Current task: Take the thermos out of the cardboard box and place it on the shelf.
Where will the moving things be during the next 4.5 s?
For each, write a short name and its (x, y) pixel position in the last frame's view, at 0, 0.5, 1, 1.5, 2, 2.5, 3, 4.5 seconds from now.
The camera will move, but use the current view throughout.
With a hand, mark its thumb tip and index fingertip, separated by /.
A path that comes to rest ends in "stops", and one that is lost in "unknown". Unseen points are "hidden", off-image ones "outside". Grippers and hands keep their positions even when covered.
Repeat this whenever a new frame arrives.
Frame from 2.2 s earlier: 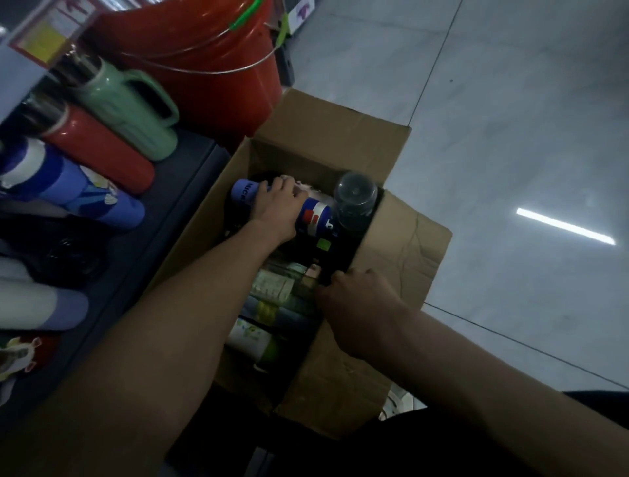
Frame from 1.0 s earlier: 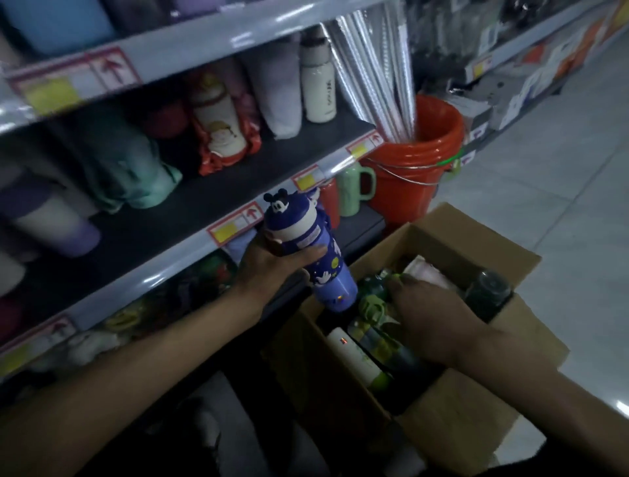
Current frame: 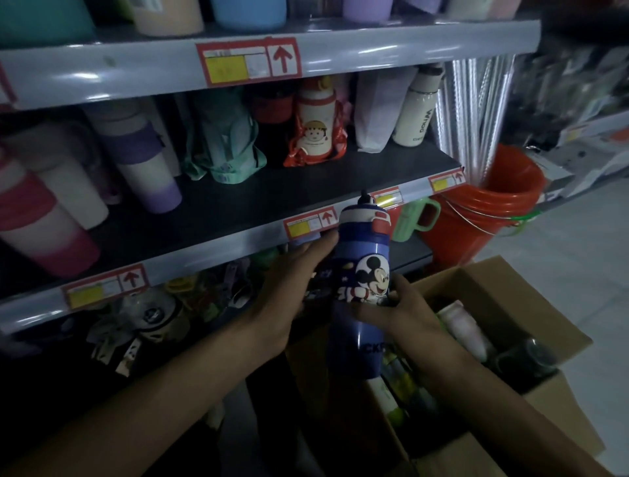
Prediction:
blue Mickey Mouse thermos: (361, 290) (363, 290) (241, 281) (74, 228) (5, 190) (3, 187) outside hidden
left hand: (337, 235)/(346, 237) (290, 239)/(311, 239) (272, 274)/(270, 240) (171, 227)/(157, 199) (103, 211)/(85, 174) (103, 218)/(77, 182) (97, 258)/(75, 221) (411, 358)/(420, 330)
right hand: (347, 309)/(362, 279) (372, 307)/(341, 276) (281, 294)/(300, 253) (177, 264)/(206, 220) (126, 223)/(145, 172) (132, 220)/(132, 178) (146, 252)/(160, 202) (466, 394)/(467, 371)

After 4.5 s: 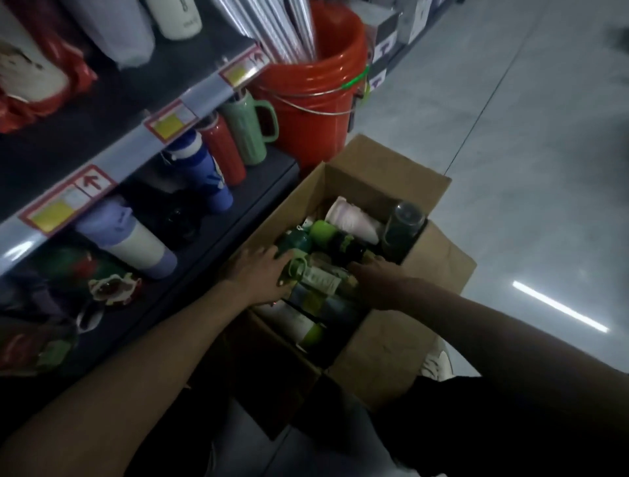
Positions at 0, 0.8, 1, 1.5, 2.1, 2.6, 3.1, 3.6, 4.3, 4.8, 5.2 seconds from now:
pink panda tumbler: (354, 220) (356, 217) (356, 217) (353, 214) (362, 217) (319, 194) (192, 158) (126, 218) (139, 160) (53, 191) outside
left hand: (293, 283)/(295, 250) (341, 224)/(336, 201) (341, 218)/(333, 210) (348, 217)/(335, 210) (367, 227)/(362, 200) (328, 192)/(314, 160) (169, 120)/(161, 69) (29, 126)/(33, 87) (152, 181)/(138, 132) outside/(70, 144) outside
right hand: (352, 288)/(350, 266) (347, 230)/(380, 214) (345, 224)/(379, 218) (348, 235)/(368, 216) (360, 224)/(369, 217) (305, 216)/(334, 191) (222, 218)/(212, 169) (127, 266)/(143, 185) (120, 237)/(165, 121) (115, 226)/(107, 164) outside

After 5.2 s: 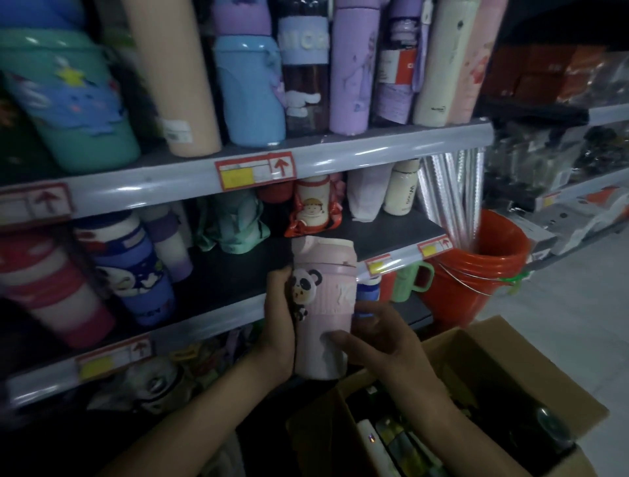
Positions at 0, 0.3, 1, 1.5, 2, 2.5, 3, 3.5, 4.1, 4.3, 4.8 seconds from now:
pink panda tumbler: (322, 307) (285, 301) (241, 238) (227, 229) (224, 230) (218, 233) (216, 239) stops
left hand: (297, 272)/(328, 289) (257, 263)/(284, 271) (207, 263)/(215, 262) (211, 262)/(204, 245) (210, 269)/(195, 239) (209, 272)/(206, 247) (232, 293)/(219, 263) (343, 354)/(335, 301) (409, 430)/(411, 384) (391, 429)/(396, 391) (425, 397)/(434, 368)
right hand: (337, 343)/(344, 313) (277, 342)/(288, 306) (226, 279)/(239, 248) (223, 263)/(228, 239) (211, 259)/(228, 233) (209, 266)/(227, 243) (269, 288)/(278, 254) (385, 375)/(398, 310) outside/(496, 430) outside/(497, 452) outside/(465, 452)

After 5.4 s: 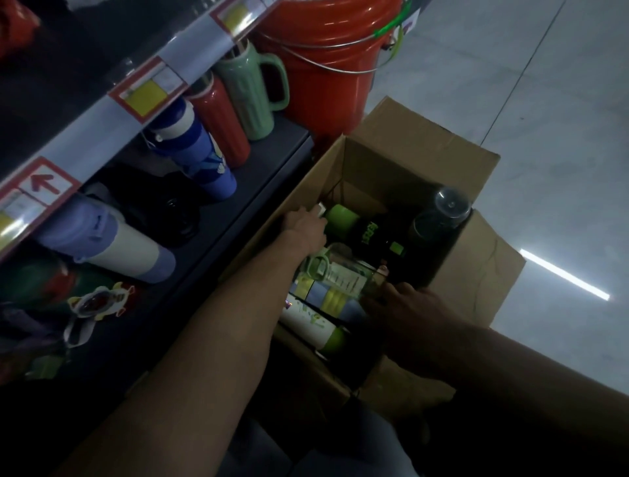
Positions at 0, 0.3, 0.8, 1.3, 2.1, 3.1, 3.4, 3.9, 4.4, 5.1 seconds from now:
dark green thermos with white clasp: (308, 236) (311, 234) (315, 232) (296, 232) (239, 251) (252, 218) (224, 216) (56, 189) outside outside
left hand: (323, 233)/(319, 221) (310, 235)/(313, 227) (314, 228)/(318, 223) (280, 225)/(271, 234) (85, 196)/(144, 206) (79, 138)/(146, 137) (164, 227)/(192, 170) (14, 326)/outside unknown
right hand: (375, 335)/(358, 292) (368, 339)/(354, 299) (388, 338)/(371, 298) (389, 335)/(373, 296) (272, 355)/(279, 247) (159, 297)/(216, 184) (175, 251)/(176, 171) (105, 308)/(21, 162) outside outside

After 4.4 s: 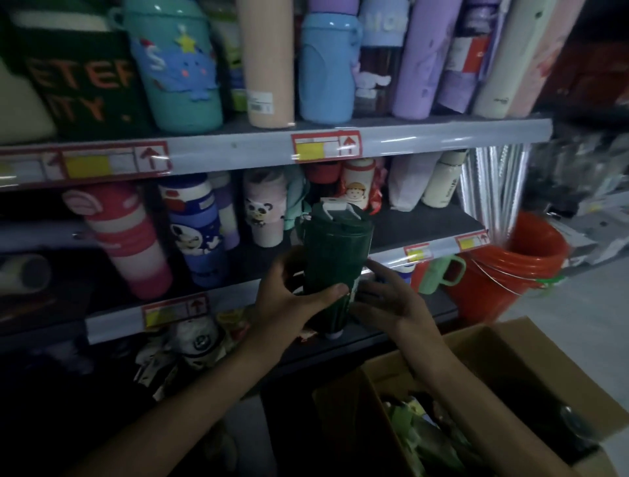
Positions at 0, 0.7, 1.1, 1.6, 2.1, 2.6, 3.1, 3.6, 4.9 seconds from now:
dark green thermos with white clasp: (334, 268) (286, 234) (264, 219) (260, 221) (262, 222) (257, 224) (249, 232) stops
left hand: (344, 289)/(316, 251) (255, 263)/(250, 236) (247, 259)/(240, 229) (247, 266)/(241, 231) (253, 264)/(241, 233) (249, 271)/(234, 244) (287, 312)/(279, 266) (411, 384)/(416, 319) (430, 459)/(444, 424)
right hand: (353, 307)/(361, 263) (259, 273)/(283, 238) (247, 257)/(269, 224) (246, 258)/(267, 230) (248, 257)/(274, 230) (262, 273)/(276, 242) (307, 309)/(322, 260) (477, 394)/(486, 303) outside

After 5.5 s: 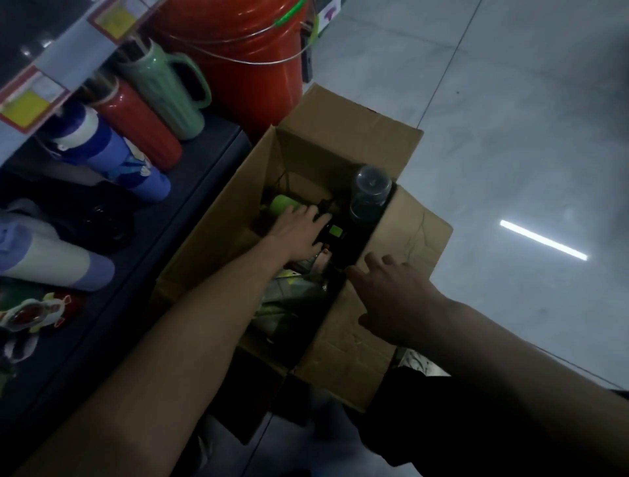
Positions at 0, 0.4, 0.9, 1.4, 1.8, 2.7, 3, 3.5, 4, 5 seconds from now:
black and lime green bottle: (310, 220) (309, 218) (298, 224) (251, 213) (187, 221) (78, 257) (58, 213) outside outside outside
left hand: (322, 241)/(328, 209) (328, 251)/(345, 226) (328, 245)/(333, 211) (255, 215)/(227, 199) (162, 190)/(128, 174) outside outside outside outside outside
right hand: (359, 305)/(347, 265) (364, 305)/(350, 265) (356, 309)/(342, 267) (329, 317)/(313, 267) (250, 320)/(239, 265) (1, 335)/(74, 215) outside/(46, 174) outside outside outside

